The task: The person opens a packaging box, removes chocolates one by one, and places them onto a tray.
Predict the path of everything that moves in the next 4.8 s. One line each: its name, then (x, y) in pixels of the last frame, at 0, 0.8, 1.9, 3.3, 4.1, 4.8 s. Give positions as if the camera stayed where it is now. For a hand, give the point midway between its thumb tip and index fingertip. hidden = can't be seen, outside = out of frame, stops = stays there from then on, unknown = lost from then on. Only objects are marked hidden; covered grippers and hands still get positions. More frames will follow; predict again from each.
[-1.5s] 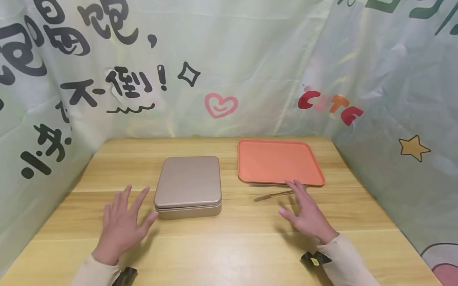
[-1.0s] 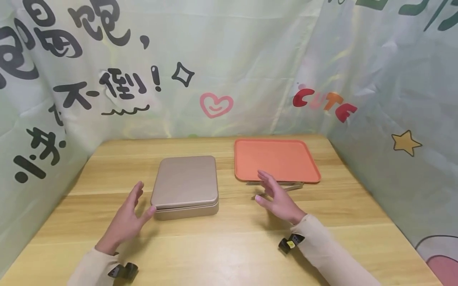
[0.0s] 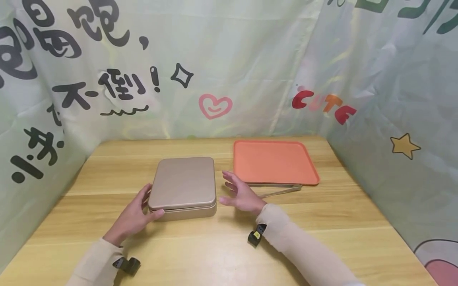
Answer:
square metal tin lid: (183, 182) (183, 182) (183, 170) (186, 141) stops
left hand: (159, 197) (160, 196) (159, 180) (160, 142) (164, 138) (163, 136)
right hand: (225, 186) (214, 191) (215, 175) (218, 142) (218, 134) (218, 135)

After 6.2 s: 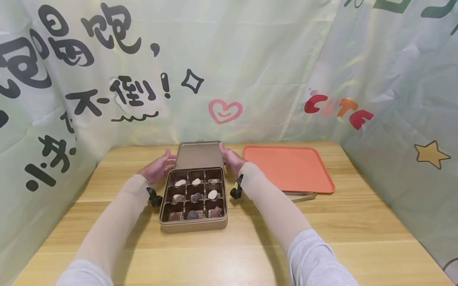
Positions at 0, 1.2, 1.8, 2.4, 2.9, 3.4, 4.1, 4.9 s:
metal tongs: (295, 196) (295, 196) (295, 196) (295, 196) (291, 205) (289, 205) (285, 209) (280, 186)
left hand: (176, 153) (170, 172) (163, 204) (168, 211) (168, 212) (171, 211) (173, 211) (176, 208)
right hand: (224, 145) (254, 153) (279, 172) (293, 192) (294, 198) (295, 198) (298, 204) (282, 182)

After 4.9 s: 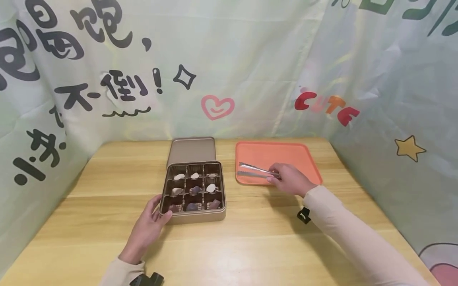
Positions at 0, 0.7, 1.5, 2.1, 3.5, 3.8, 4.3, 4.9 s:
metal tongs: (260, 172) (242, 163) (223, 162) (210, 162) (186, 165) (184, 167) stops
right hand: (272, 177) (254, 165) (235, 162) (223, 161) (201, 156) (196, 158) (192, 161) (196, 158)

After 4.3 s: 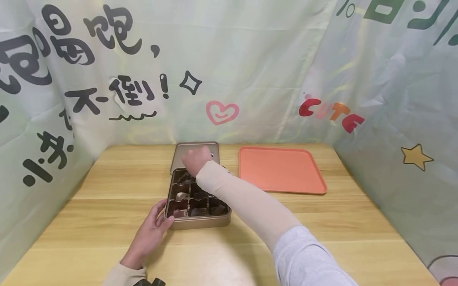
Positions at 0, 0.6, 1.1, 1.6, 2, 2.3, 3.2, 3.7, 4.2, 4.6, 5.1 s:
metal tongs: (186, 173) (186, 172) (187, 169) (187, 164) (188, 160) (188, 158) (220, 149) (241, 149) (254, 152) (258, 154) (260, 155)
white oval chocolate: (183, 181) (184, 180) (185, 178) (185, 173) (185, 169) (185, 168) (212, 158) (232, 157) (244, 160) (249, 162) (251, 162)
right hand: (196, 165) (200, 162) (200, 157) (202, 154) (205, 149) (205, 149) (238, 143) (257, 148) (268, 153) (271, 155) (273, 156)

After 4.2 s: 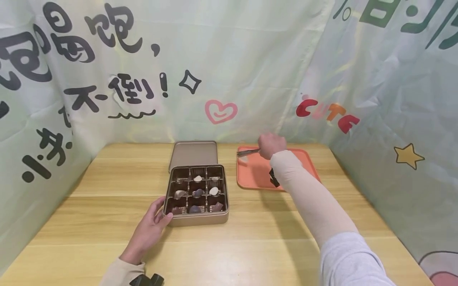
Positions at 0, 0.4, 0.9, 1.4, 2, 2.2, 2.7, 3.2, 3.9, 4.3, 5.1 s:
metal tongs: (252, 151) (256, 153) (258, 154) (259, 152) (250, 151) (246, 150) (238, 152) (224, 160) (212, 168) (208, 168) (202, 171)
right hand: (265, 152) (268, 155) (270, 155) (271, 156) (261, 154) (258, 153) (251, 156) (238, 160) (225, 166) (221, 165) (214, 159)

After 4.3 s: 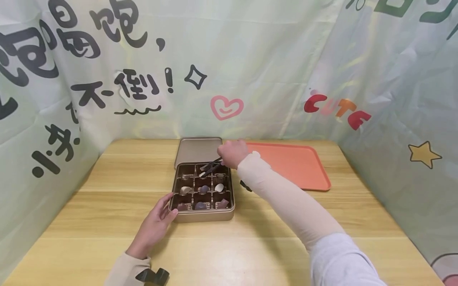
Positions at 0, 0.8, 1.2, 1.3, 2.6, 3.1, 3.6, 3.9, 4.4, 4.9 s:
metal tongs: (213, 165) (208, 168) (207, 167) (207, 167) (213, 157) (227, 151) (244, 148) (253, 147) (267, 148) (276, 150)
white shell-shaped chocolate: (203, 175) (203, 174) (201, 174) (201, 173) (204, 163) (217, 156) (234, 153) (243, 152) (256, 151) (265, 153)
right hand: (227, 162) (219, 156) (220, 155) (220, 154) (228, 145) (243, 142) (261, 143) (270, 142) (282, 144) (290, 147)

